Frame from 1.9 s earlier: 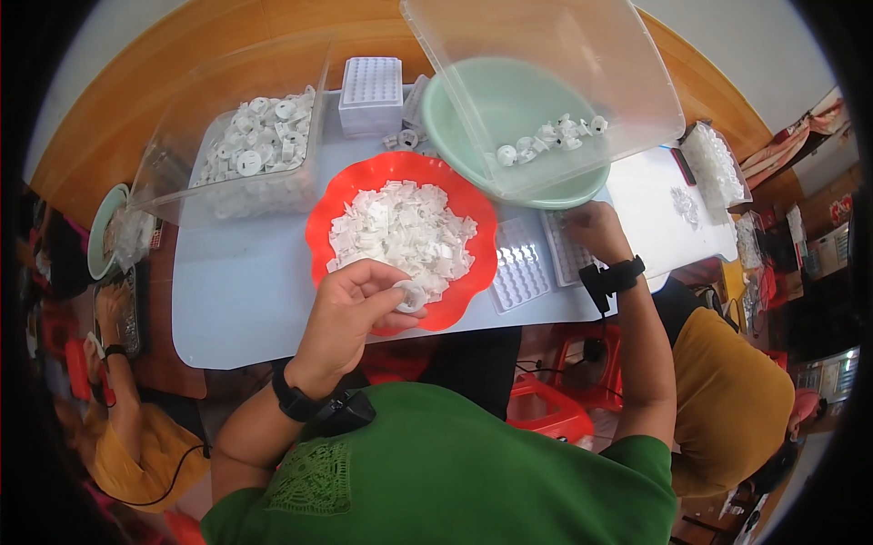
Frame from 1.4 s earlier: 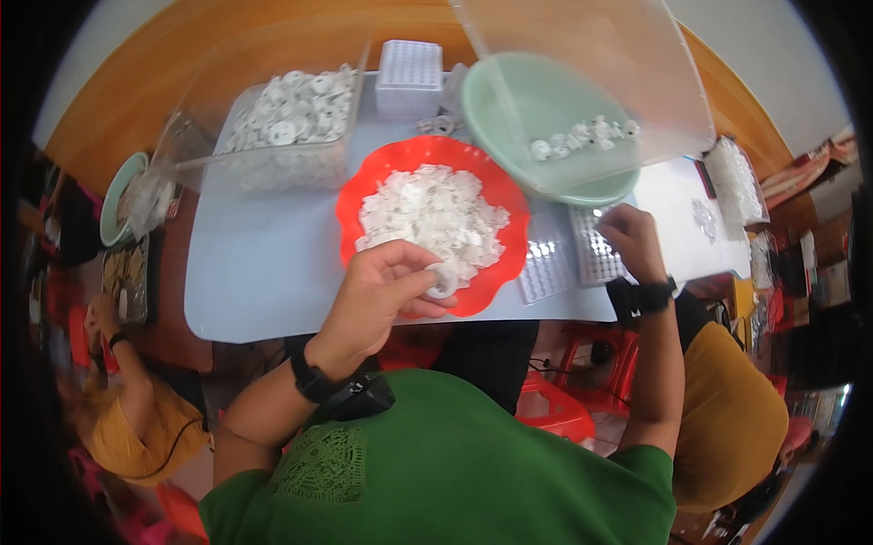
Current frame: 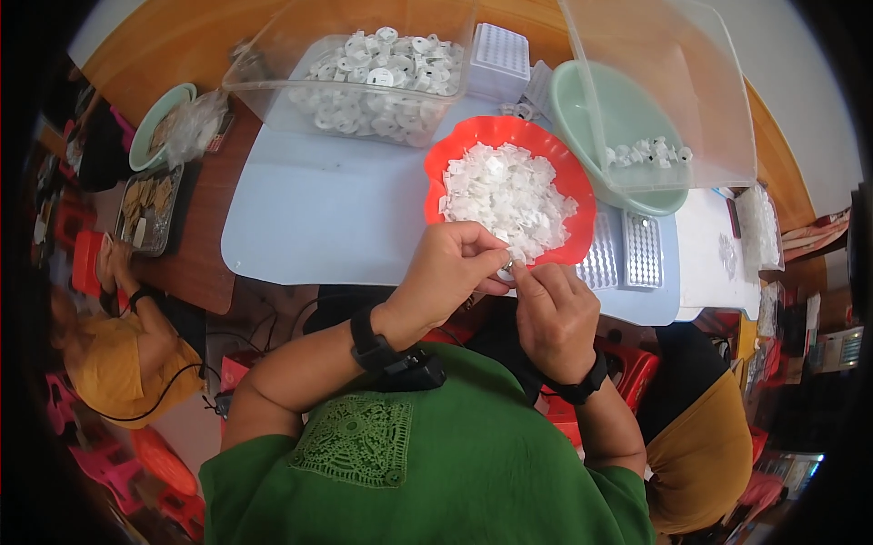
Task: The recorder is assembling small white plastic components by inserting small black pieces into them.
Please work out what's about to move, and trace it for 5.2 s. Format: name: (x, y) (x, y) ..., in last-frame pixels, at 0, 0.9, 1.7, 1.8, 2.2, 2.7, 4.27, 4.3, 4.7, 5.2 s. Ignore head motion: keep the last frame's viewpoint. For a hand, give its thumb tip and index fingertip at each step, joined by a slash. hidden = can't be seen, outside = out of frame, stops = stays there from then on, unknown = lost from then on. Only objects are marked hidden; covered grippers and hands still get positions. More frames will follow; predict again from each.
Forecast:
left hand: (505, 252)/(507, 254) (501, 252)/(510, 237) (511, 260)/(518, 242) (513, 260)/(520, 244) (519, 271)/(529, 252) (512, 281)/(524, 256) (505, 287)/(522, 265) unknown
right hand: (530, 289)/(522, 269) (645, 225)/(646, 226) (661, 241)/(662, 240) (663, 249)/(665, 247) (546, 280)/(551, 269) (532, 286)/(538, 279) (527, 284)/(531, 284) (527, 285)/(531, 284) (524, 280)/(533, 271) (518, 277)/(517, 269)

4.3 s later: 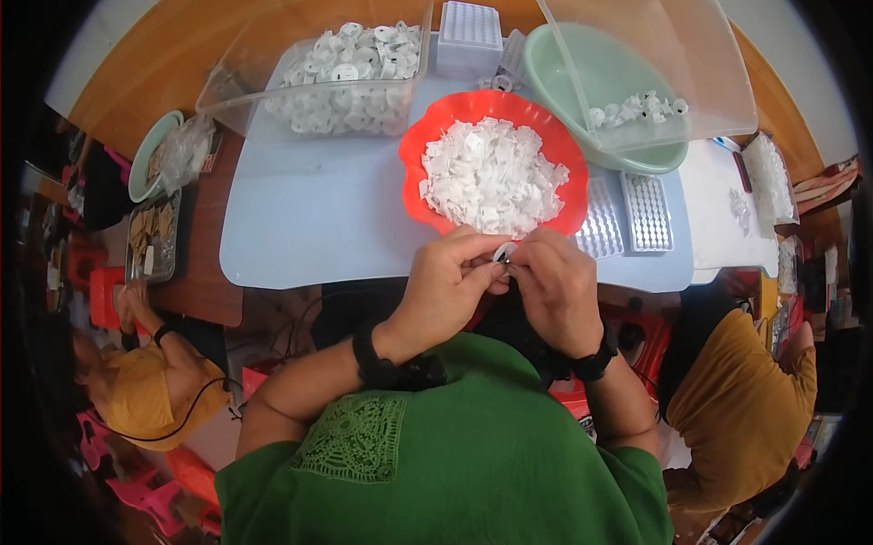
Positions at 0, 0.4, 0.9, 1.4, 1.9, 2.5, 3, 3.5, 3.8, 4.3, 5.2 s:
round white plastic housing: (503, 258) (509, 256) (506, 250) (483, 260) (430, 232) (394, 197) (427, 206) (466, 222) (468, 229) stops
small white plastic cover: hidden hidden hidden hidden hidden hidden (491, 193) (515, 222) (520, 232) (501, 239) (476, 233)
right hand: (519, 262)/(523, 260) (517, 257)/(525, 247) (508, 255)/(507, 247) (491, 263)/(498, 237) (443, 230)/(461, 211) (467, 187)/(455, 179) (500, 193)/(486, 190) (524, 223)/(516, 220) (528, 240)/(521, 227) (514, 240)/(512, 223) (489, 240)/(485, 230)

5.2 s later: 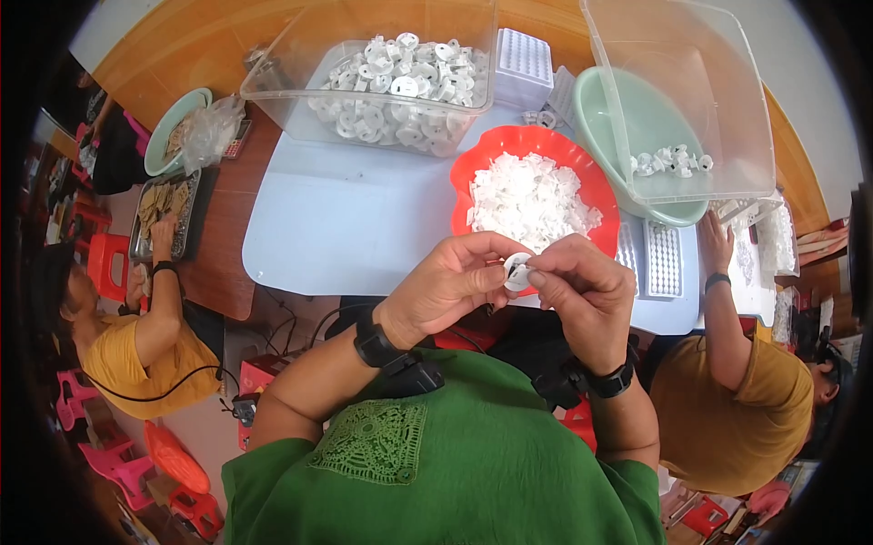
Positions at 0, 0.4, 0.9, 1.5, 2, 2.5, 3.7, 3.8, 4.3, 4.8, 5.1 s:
round white plastic housing: (518, 271) (522, 266) (519, 269) (524, 268) (539, 266) (533, 284) (532, 277) (524, 235) hidden hidden hidden
small white plastic cover: (525, 270) (526, 264) (522, 266) (526, 268) (540, 267) (534, 284) (533, 277) (526, 235) hidden hidden hidden
left hand: (503, 268)/(524, 251) (506, 266)/(527, 250) (509, 271)/(528, 252) (509, 256)/(531, 247) (524, 275)/(539, 249) (529, 306)/(542, 272) (528, 297)/(542, 265) (510, 248)/(522, 213) (435, 74)/(429, 43) (477, 244)/(484, 226) (468, 254)/(477, 237)
right hand: (535, 277)/(535, 268) (532, 270)/(539, 256) (527, 272)/(535, 269) (536, 267)/(541, 266) (553, 269)/(550, 263) (547, 294)/(554, 274) (545, 308)/(550, 288) (568, 299)/(577, 278) (652, 276)/(653, 270) (655, 166)/(654, 153) (632, 180)/(622, 165)

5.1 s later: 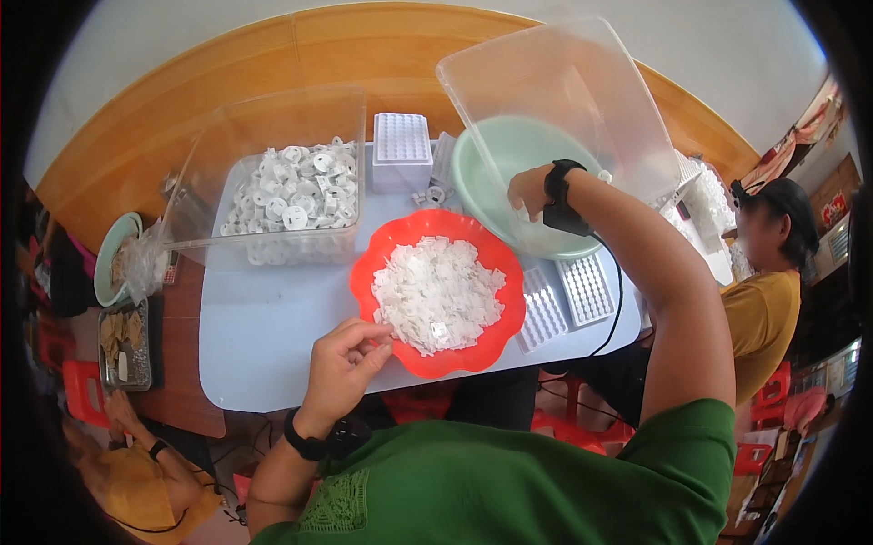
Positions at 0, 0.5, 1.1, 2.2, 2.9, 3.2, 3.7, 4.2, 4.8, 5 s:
round white plastic housing: hidden hidden (468, 360) (451, 353) (458, 346) (449, 347) (466, 365) (461, 367) (461, 361) (444, 344)
left hand: (385, 350)/(389, 332) (382, 347)/(393, 330) (462, 379)/(476, 340) (436, 354)/(453, 340) (440, 352)/(456, 330) (434, 352)/(450, 330) (455, 374)/(465, 352) (448, 370)/(461, 353) (443, 361)/(458, 346) (428, 347)/(441, 331)
right hand: (536, 220)/(524, 208) (535, 181)/(536, 179) (496, 379)/(488, 366) (571, 295)/(571, 292) (574, 258)/(577, 252) (586, 272)/(590, 275) (485, 373)/(490, 371) (483, 383)/(478, 370) (519, 357)/(514, 342) (584, 280)/(581, 272)

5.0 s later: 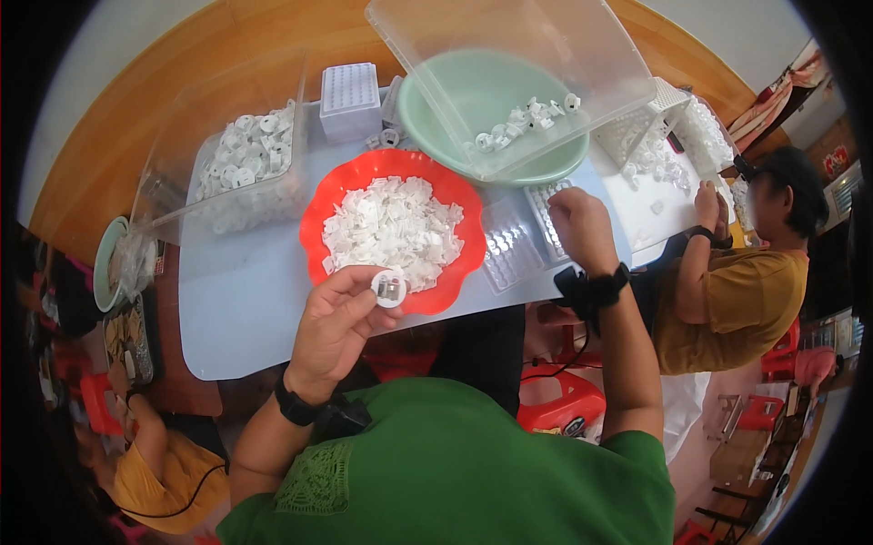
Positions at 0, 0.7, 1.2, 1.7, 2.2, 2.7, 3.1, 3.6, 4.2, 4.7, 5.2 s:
round white plastic housing: (389, 287) (388, 286) (393, 291) (396, 294) (406, 303) (402, 312) (404, 316) (408, 319) (410, 322) stops
left hand: (370, 293)/(386, 274) (367, 288)/(384, 273) (374, 297)/(389, 276) (378, 302)/(394, 278) (392, 313)/(404, 286) (395, 323)/(403, 296) (399, 325)/(406, 297) (399, 326)/(412, 303) (403, 327)/(416, 308) stops
right hand: (556, 210)/(552, 201) (561, 194)/(559, 190) (565, 198)/(565, 196) (594, 206)/(594, 200) (434, 303)/(429, 294) (424, 313)/(418, 305) (422, 316)/(418, 311) (425, 321)/(427, 315) (425, 323)/(426, 319) (424, 323)/(423, 320) (420, 325)/(430, 315)

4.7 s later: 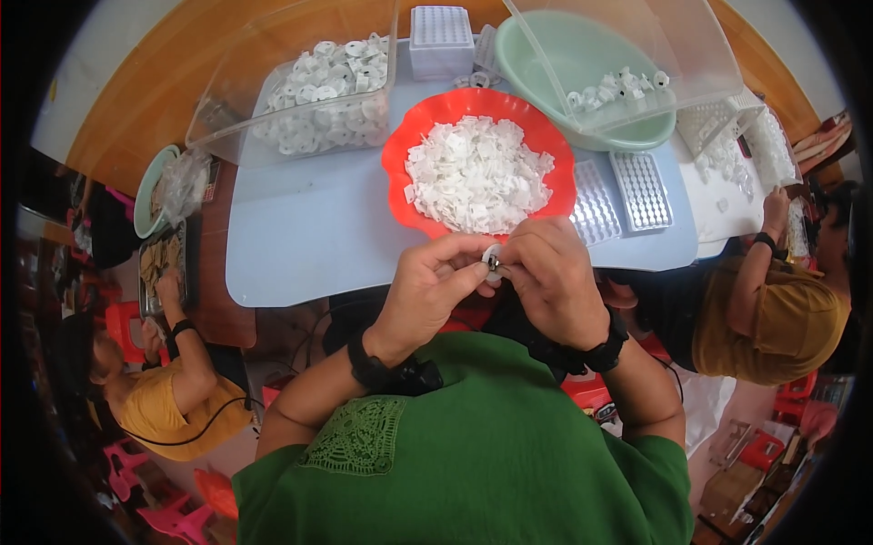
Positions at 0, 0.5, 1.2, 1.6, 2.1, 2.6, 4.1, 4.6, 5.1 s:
round white plastic housing: (492, 262) (498, 262) (501, 253) (507, 262) (505, 269) (502, 260) (509, 259) (466, 229) (388, 192)
left hand: (479, 268)/(498, 247) (484, 268)/(504, 248) (489, 258)/(503, 238) (495, 266)/(509, 246) (499, 271)/(513, 255) (491, 267)/(507, 244) (497, 269)/(511, 236) (456, 239)/(466, 205) (366, 194)/(391, 176)
right hand: (510, 264)/(511, 260) (504, 267)/(515, 258) (515, 258)/(521, 253) (522, 271)/(529, 260) (517, 277)/(523, 268) (519, 256)/(532, 252) (518, 269)/(521, 247) (546, 240)/(555, 216) (516, 175)/(513, 163)

